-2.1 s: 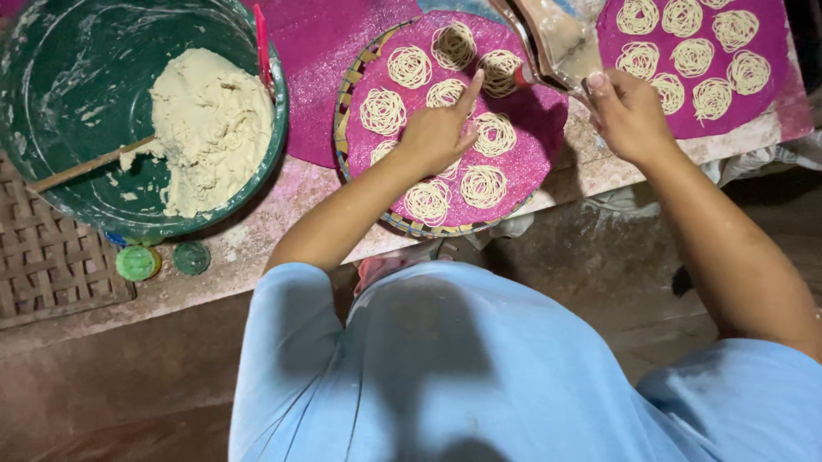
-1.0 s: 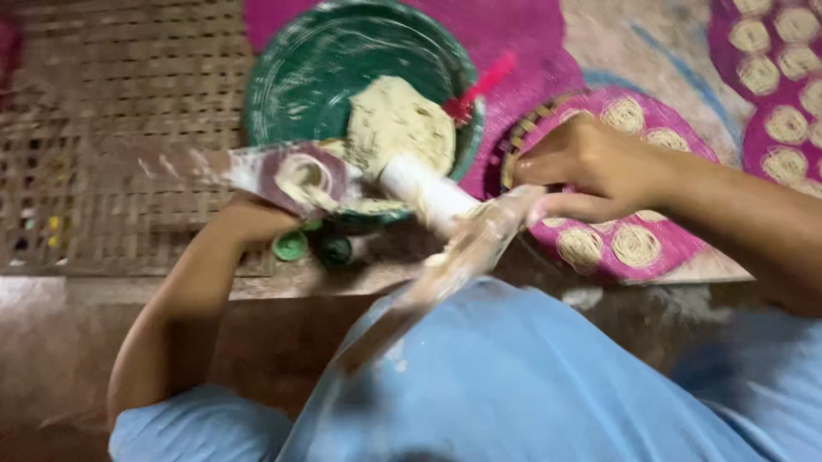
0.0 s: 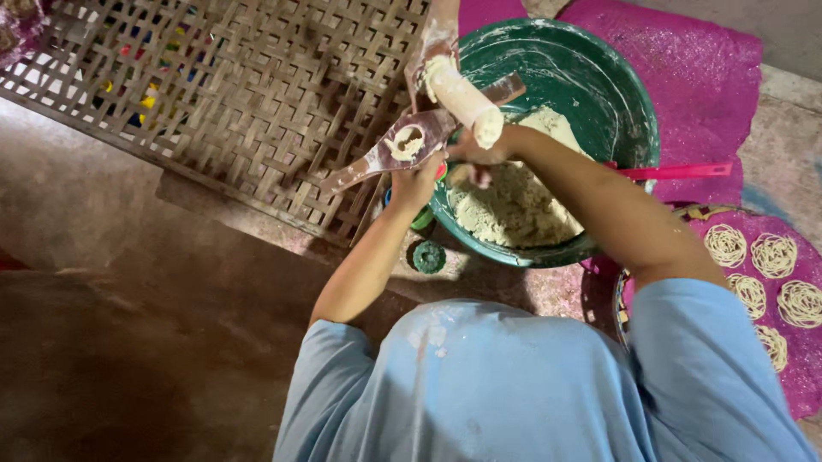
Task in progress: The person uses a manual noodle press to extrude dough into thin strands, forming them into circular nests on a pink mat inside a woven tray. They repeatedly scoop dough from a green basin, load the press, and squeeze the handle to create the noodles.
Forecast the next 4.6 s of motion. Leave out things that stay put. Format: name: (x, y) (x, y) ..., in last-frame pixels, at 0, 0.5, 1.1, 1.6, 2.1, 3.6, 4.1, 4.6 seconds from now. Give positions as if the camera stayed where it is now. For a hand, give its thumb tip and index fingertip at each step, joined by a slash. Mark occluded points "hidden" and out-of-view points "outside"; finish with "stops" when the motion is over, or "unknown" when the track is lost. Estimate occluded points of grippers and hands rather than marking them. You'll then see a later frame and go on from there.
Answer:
wooden noodle press: (430, 113) (437, 124) (467, 115) (490, 167) (485, 108) (495, 147) (463, 89) (664, 225)
wooden dough spatula: (465, 171) (507, 185) (577, 209) (558, 200) (539, 191) (539, 177) (509, 180) (507, 188)
left hand: (444, 144)/(438, 126) (452, 154)/(449, 144) (484, 135)/(479, 96) (504, 185)/(514, 160) (492, 132)/(485, 90) (493, 175)/(506, 123) (456, 117)/(431, 52) (573, 274)/(608, 253)
right hand: (425, 159)/(461, 182) (509, 189)/(506, 187) (601, 218)/(584, 204) (552, 206)/(535, 186) (540, 209)/(538, 171) (571, 193)/(561, 186) (524, 204)/(522, 180) (781, 231)/(694, 156)

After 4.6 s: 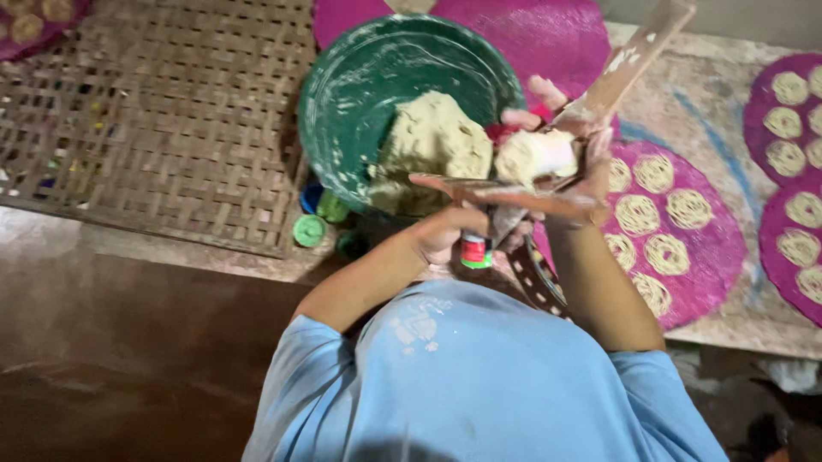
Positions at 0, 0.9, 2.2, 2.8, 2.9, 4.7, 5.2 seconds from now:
wooden noodle press: (539, 160) (659, 268) (688, 305) (674, 283) (685, 275) (806, 352) outside
round pink mesh mat: (546, 51) (546, 51) hidden hidden hidden (532, 75) (529, 74)
left hand: (484, 228)/(511, 202) (636, 298)/(639, 275) (594, 188)/(662, 186) (587, 187)/(611, 193) (598, 183)/(619, 191) (555, 95)/(565, 76) (526, 54)/(521, 63)
right hand: (615, 135)/(541, 94) (727, 371)/(678, 269) (761, 340)/(668, 346) (724, 320)/(697, 366) (729, 313)/(711, 357) (802, 411)/(756, 354) outside/(787, 416)

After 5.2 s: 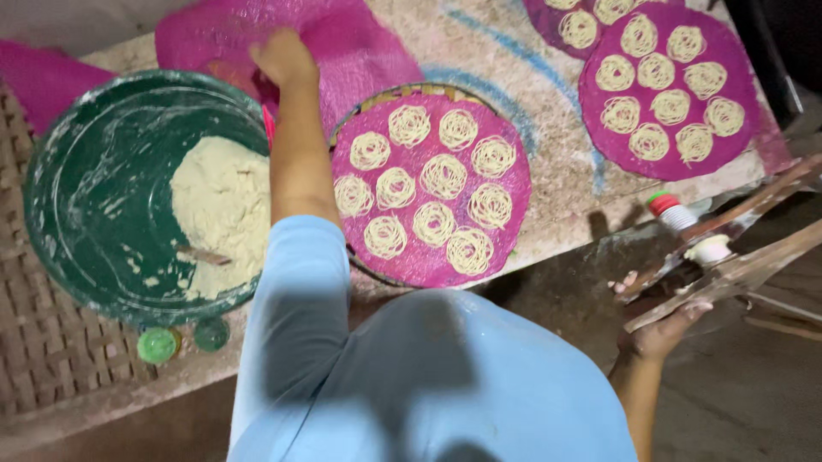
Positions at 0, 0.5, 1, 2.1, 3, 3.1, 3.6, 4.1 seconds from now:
wooden noodle press: (713, 257) (676, 223) (664, 211) (449, 187) (446, 166) (450, 157) (485, 146) (433, 188)
round woven tray: (425, 185) (425, 185) (425, 185) (425, 185) (425, 185) (425, 185) (440, 173) (452, 178)
round pink mesh mat: (302, 58) (369, 114) (433, 169) (409, 203) stops
right hand: (712, 312)/(672, 264) (691, 273)/(637, 226) (670, 259)/(627, 233) (488, 192)/(511, 204) (489, 180)/(499, 192) (491, 175)/(500, 187) (537, 168)/(529, 199) (489, 184)/(506, 216)

